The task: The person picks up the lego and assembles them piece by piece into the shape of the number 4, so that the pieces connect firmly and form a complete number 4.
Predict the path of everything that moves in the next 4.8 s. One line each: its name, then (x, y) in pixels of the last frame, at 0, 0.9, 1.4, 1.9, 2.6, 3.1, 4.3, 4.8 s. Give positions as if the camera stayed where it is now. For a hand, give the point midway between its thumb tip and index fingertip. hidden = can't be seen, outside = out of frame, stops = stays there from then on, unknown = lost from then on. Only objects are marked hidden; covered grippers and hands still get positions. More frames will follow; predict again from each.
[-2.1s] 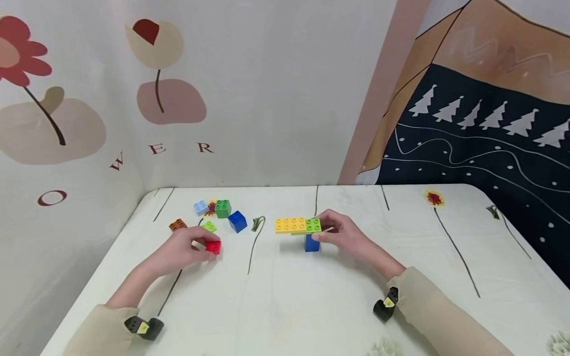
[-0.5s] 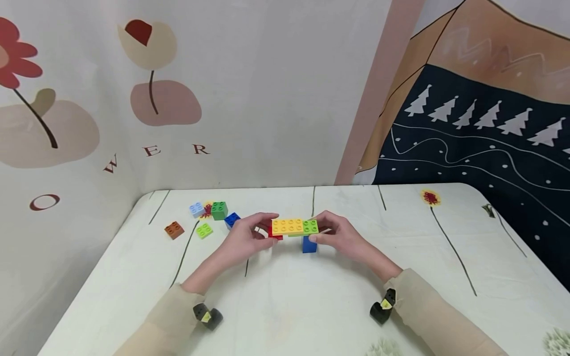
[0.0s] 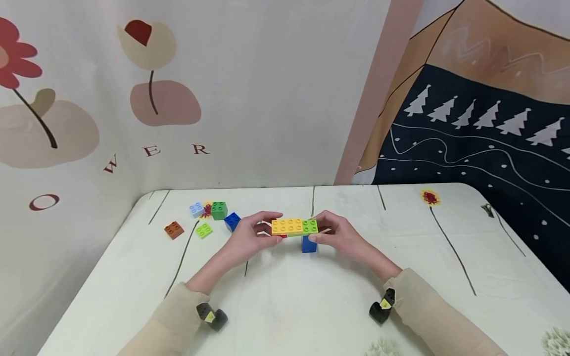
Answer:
left hand: (274, 228) (275, 222) (277, 219) (277, 220) (277, 220) (276, 219) (219, 219) (193, 224)

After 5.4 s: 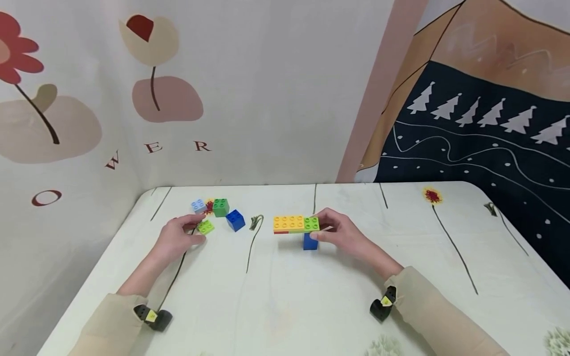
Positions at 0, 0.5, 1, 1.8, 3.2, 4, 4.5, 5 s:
flat lime green lego piece: (206, 227) (208, 228) (208, 227) (217, 215) (300, 215) (312, 219) stops
left hand: (196, 228) (199, 229) (199, 228) (208, 217) (292, 216) (303, 223) stops

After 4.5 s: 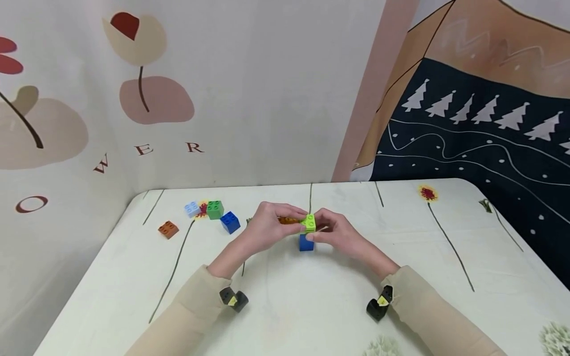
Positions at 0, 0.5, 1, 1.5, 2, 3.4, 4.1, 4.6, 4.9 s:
left hand: (299, 225) (299, 225) (299, 226) (299, 226) (300, 226) (302, 228) (266, 214) (228, 213) (214, 218)

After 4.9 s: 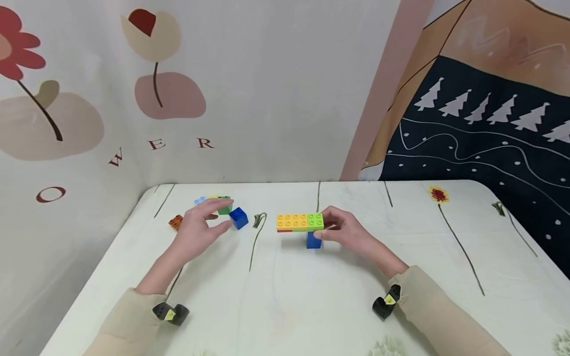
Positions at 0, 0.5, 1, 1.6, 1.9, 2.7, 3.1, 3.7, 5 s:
dark blue lego brick: (239, 218) (239, 218) (238, 217) (243, 216) (247, 210) (275, 206) (294, 206) (311, 209) (317, 214)
left hand: (223, 213) (219, 213) (228, 215) (233, 215) (238, 210) (264, 205) (283, 206) (302, 209) (310, 216)

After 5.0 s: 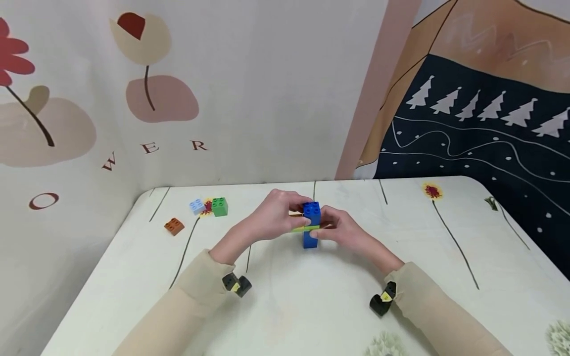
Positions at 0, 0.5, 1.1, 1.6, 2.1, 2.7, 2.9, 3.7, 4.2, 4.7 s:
green lego brick: (220, 207) (220, 207) (220, 207) (220, 207) (224, 207) (239, 207) (243, 207) (264, 211) (275, 214) (277, 214)
left hand: (305, 216) (288, 209) (212, 200) (210, 202) (213, 205) (229, 207) (233, 207) (255, 212) (266, 214) (270, 214)

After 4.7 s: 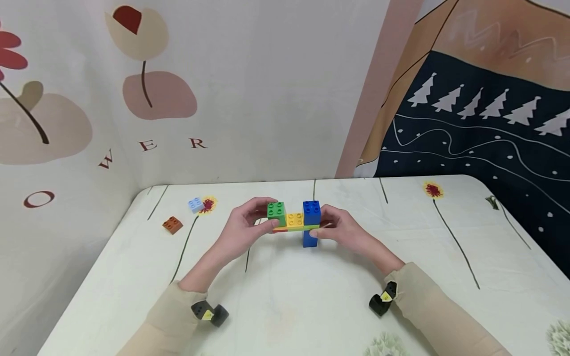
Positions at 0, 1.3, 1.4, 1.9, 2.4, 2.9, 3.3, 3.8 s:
left hand: (270, 213) (272, 213) (272, 213) (264, 214) (220, 201) (175, 200) (157, 212) (160, 219)

